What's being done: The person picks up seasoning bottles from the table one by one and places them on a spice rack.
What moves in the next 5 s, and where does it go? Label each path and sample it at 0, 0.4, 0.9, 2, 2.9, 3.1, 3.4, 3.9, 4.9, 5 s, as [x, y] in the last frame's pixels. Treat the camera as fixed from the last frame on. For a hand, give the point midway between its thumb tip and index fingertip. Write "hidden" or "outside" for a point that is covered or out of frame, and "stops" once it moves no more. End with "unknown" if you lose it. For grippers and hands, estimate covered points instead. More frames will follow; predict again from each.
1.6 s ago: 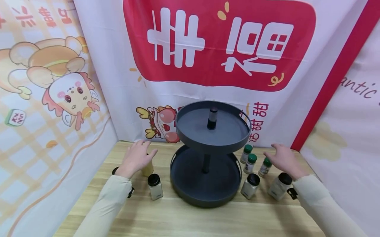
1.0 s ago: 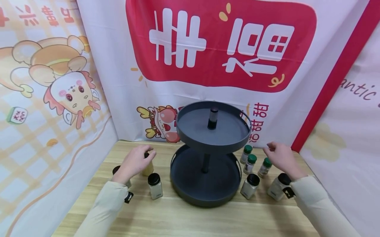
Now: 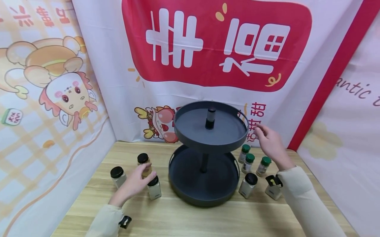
black-capped jar of pale seasoning: [154, 188] [154, 188] [154, 186] [154, 186] [151, 179] [151, 177] [151, 173] [150, 164] [152, 141] [153, 139]
left hand: [152, 167] [150, 175] [150, 181] [155, 183] [152, 173] [151, 171] [150, 167] [152, 159] [153, 135] [153, 134]
right hand: [252, 125] [248, 117] [244, 116] stops

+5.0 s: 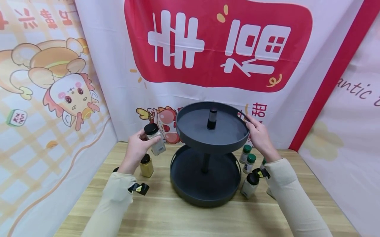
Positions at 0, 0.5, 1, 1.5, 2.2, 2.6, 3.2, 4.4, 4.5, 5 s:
black-capped jar of pale seasoning: [155, 139] [156, 130] [158, 122] [165, 116] [165, 110] [172, 109] [181, 108] [185, 115] stops
left hand: [155, 134] [157, 123] [159, 117] [165, 109] [167, 103] [173, 102] [181, 101] [187, 110] [187, 110] [187, 113]

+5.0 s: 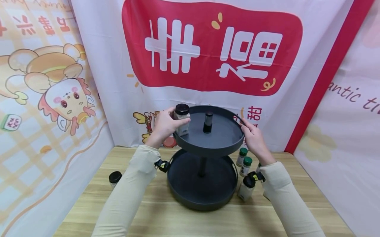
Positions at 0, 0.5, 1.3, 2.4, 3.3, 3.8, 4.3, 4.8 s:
black-capped jar of grayish seasoning: [115, 179] [115, 179] [115, 179] [115, 179] [115, 179] [111, 186] stops
left hand: [184, 116] [182, 116] [173, 116] [145, 151] [119, 167] [114, 175] [116, 177] [118, 179]

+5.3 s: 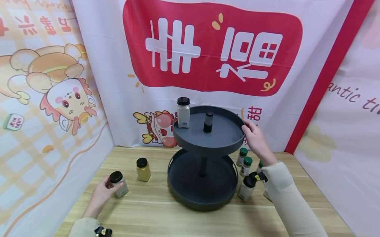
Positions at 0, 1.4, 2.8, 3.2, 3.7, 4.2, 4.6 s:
black-capped jar of grayish seasoning: [119, 184] [118, 184] [124, 161] [133, 152] [141, 142] [147, 133] [154, 127]
left hand: [118, 179] [118, 178] [124, 156] [132, 145] [141, 135] [147, 128] [152, 121]

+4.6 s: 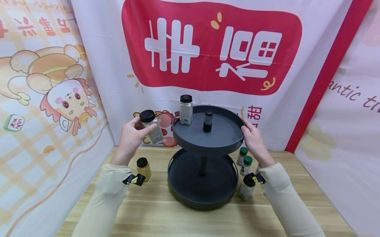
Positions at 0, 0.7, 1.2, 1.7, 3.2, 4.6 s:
black-capped jar of grayish seasoning: [151, 127] [158, 117] [166, 113] [175, 114] [181, 120] [181, 121]
left hand: [151, 121] [157, 111] [165, 107] [175, 108] [182, 118] [181, 115]

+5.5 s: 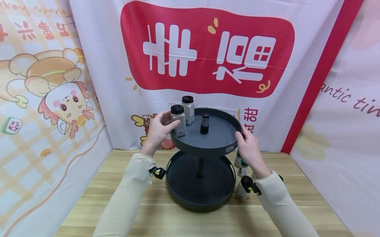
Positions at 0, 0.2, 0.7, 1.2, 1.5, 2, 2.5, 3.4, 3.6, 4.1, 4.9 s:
left hand: [173, 116] [170, 117] [156, 129] [145, 142] [137, 150] [133, 162] [136, 168] [140, 167] stops
right hand: [236, 127] [236, 127] [238, 124] [237, 122] [237, 120] [236, 118] [236, 117] [234, 116] [234, 116] [234, 118] [236, 119]

